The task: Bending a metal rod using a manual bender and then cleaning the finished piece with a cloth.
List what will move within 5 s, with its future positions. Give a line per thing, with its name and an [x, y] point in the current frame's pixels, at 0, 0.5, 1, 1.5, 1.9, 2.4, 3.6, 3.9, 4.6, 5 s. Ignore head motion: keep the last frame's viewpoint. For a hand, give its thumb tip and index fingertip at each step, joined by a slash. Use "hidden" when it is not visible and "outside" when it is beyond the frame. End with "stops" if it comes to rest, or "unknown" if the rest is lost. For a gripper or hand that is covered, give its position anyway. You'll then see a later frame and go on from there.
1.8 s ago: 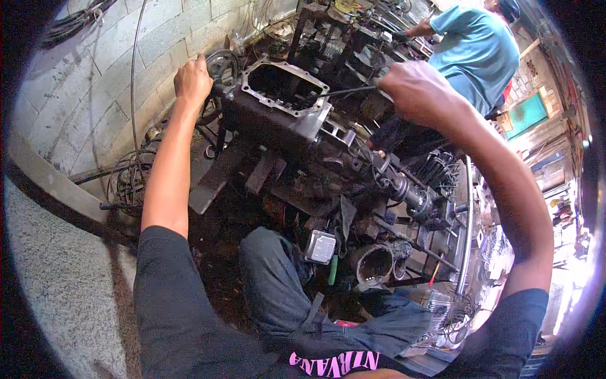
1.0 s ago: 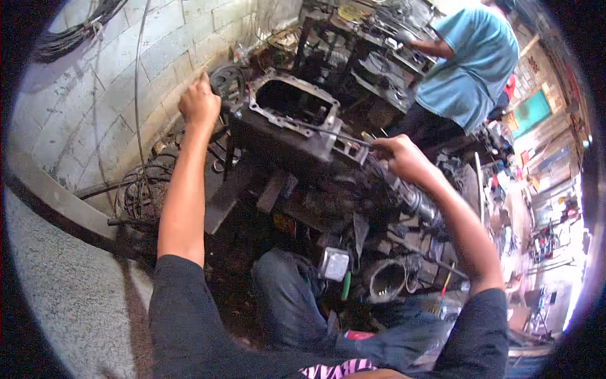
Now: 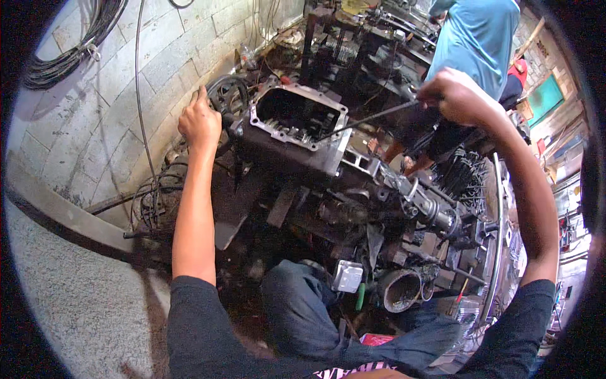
thin dark metal poking rod: [371, 117] [373, 132] [376, 121] [379, 108] [372, 126] [373, 115] [401, 288] [416, 276] [407, 272] [413, 256]
dark greasy cloth: [373, 244] [373, 244] [373, 244] [373, 244] [373, 244] [373, 244] [373, 244] [364, 241] [363, 269] [364, 264]
spoked pulley wheel: [227, 100] [225, 103] [234, 98] [227, 102] [225, 100] [229, 103] [221, 117] stops
left hand: [204, 107]/[201, 88] [197, 111]/[194, 94] [208, 102]/[206, 85] [203, 105]/[201, 89] [202, 110]/[198, 90] [203, 107]/[198, 91] [353, 278]/[354, 255] [363, 251]/[355, 220] [354, 256]/[346, 246] [358, 261]/[352, 249]
right hand: [441, 101]/[424, 91] [443, 145]/[440, 132] [439, 100]/[437, 95] [447, 98]/[438, 89] [436, 123]/[431, 115] [414, 118]/[416, 117] [396, 317]/[393, 318] [409, 313]/[406, 312] [414, 304]/[415, 297] [427, 277]/[425, 271]

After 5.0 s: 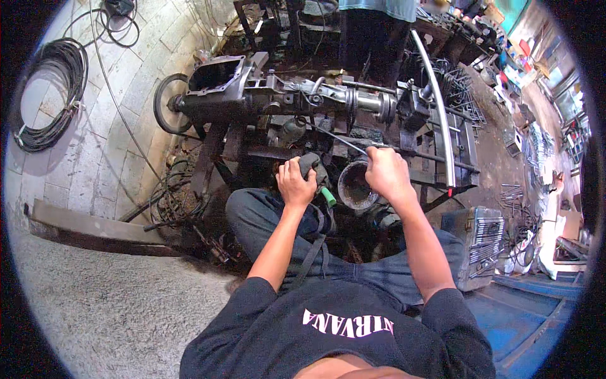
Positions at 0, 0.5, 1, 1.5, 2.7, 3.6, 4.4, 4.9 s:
thin dark metal poking rod: [343, 141] [330, 110] hidden hidden [272, 107] stops
dark greasy cloth: [312, 169] [313, 168] [316, 168] hidden [370, 183] [316, 174] [312, 173] [312, 171]
left hand: [311, 170]/[299, 159] [312, 170]/[299, 159] [316, 169]/[303, 158] [314, 167]/[301, 156] [371, 189]/[366, 170] [316, 180]/[317, 164] [311, 190]/[316, 169] [319, 184]/[313, 170]
right hand: [374, 160]/[372, 157] [381, 135]/[374, 124] [262, 87]/[266, 88] [265, 143]/[266, 133] [373, 172]/[350, 164] [444, 159]/[433, 133] [445, 158]/[437, 134] [436, 157]/[438, 143]

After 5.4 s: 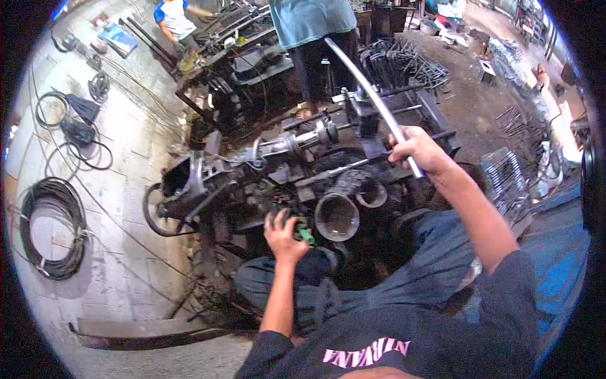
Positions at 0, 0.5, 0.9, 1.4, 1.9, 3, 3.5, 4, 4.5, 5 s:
dark greasy cloth: [294, 226] [290, 226] [292, 223] [291, 221] [292, 219] [296, 223] [292, 220] [294, 221] [335, 32] [355, 40]
long curved silver handle bar: [376, 99] [371, 91] [375, 98] [375, 95] [372, 94] [388, 94] [391, 93] [405, 89] [396, 73] [392, 85]
left hand: [304, 232]/[293, 222] [304, 230]/[294, 220] [303, 230]/[294, 220] [305, 233]/[295, 223] [305, 228]/[294, 218] [313, 228]/[296, 216] [309, 230]/[295, 218] [303, 229]/[292, 215] [332, 38]/[321, 31] [364, 50]/[357, 53]
right hand: [383, 159]/[382, 145] [393, 154]/[391, 139] [391, 153]/[389, 141] [394, 148]/[391, 135] [394, 145]/[389, 132] [404, 136]/[398, 125] [407, 134]/[401, 124] [422, 131]/[416, 124] [433, 128]/[434, 118] [432, 140]/[433, 131]

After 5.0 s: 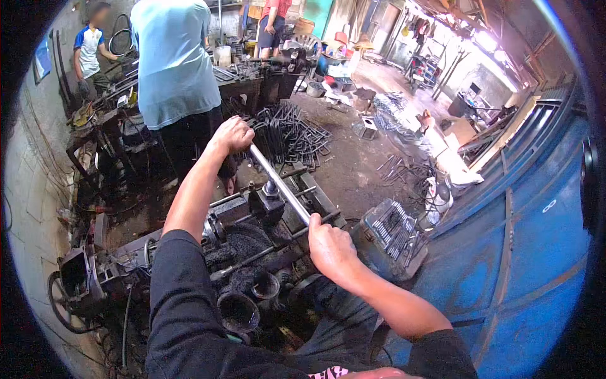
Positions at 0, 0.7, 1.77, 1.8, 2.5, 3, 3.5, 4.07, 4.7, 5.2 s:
dark greasy cloth: [244, 121] hidden [197, 328] stops
long curved silver handle bar: [279, 182] [266, 176] [284, 178] stops
dark steel rod with threaded end: hidden hidden hidden hidden [352, 228] [359, 264] [356, 286] [349, 289] [360, 292] [370, 289]
left hand: [251, 135]/[244, 137] [209, 170]/[199, 181] [238, 343]/[241, 311] [237, 347]/[241, 318] [225, 288]/[239, 278] [262, 258]/[284, 248] [263, 284]/[290, 270] unknown
right hand: [320, 234]/[321, 225] [329, 166]/[328, 159] [284, 201]/[281, 204] [282, 198]/[280, 202] [365, 225]/[357, 224] [380, 265]/[369, 259] [378, 283]/[366, 280] [379, 286]/[365, 283] [388, 289]/[375, 286] [394, 287]/[382, 285]

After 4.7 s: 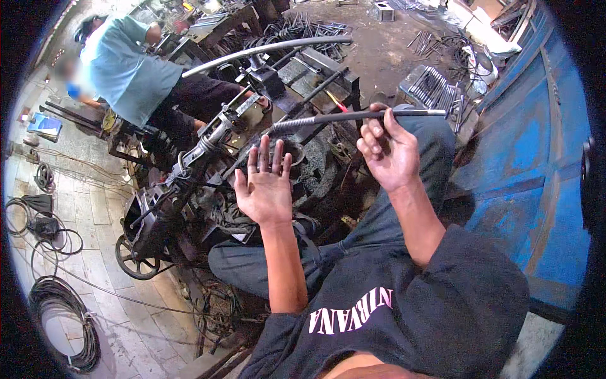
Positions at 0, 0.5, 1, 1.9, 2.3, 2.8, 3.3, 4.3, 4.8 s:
dark steel rod with threaded end: [358, 116] [376, 117] [372, 120] [397, 103] [467, 123] [464, 102] hidden hidden hidden
left hand: [236, 169]/[256, 145] [259, 148]/[281, 129] [275, 135]/[297, 117] [315, 88]/[343, 74] [378, 86]/[397, 89] [423, 99]/[434, 106] [422, 132]/[428, 142] [421, 127]/[427, 139] [420, 127]/[427, 140]
right hand: [393, 108]/[373, 106] [407, 112]/[389, 110] [402, 117]/[385, 113] [423, 103]/[409, 96] [474, 119]/[466, 118] [466, 86]/[465, 91] [428, 181]/[426, 185] [416, 173]/[412, 175] [415, 171]/[411, 174]

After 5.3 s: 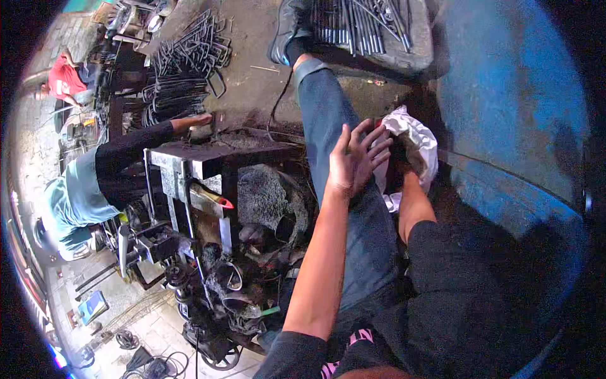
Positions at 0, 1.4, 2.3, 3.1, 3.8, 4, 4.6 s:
plain grey steel rod: hidden [254, 254] [211, 341] [199, 376] [198, 370] [202, 362] [204, 355]
left hand: [343, 124]/[371, 120] [214, 316]/[209, 257] [201, 348]/[208, 336] outside/[194, 370] [197, 377]/[192, 366] [198, 368]/[196, 358] [203, 360]/[199, 348]
right hand: [379, 131]/[377, 138] [249, 265]/[235, 251] [242, 322]/[225, 318] outside [193, 377]/[191, 371] [198, 368]/[195, 362] [194, 346]/[182, 335]

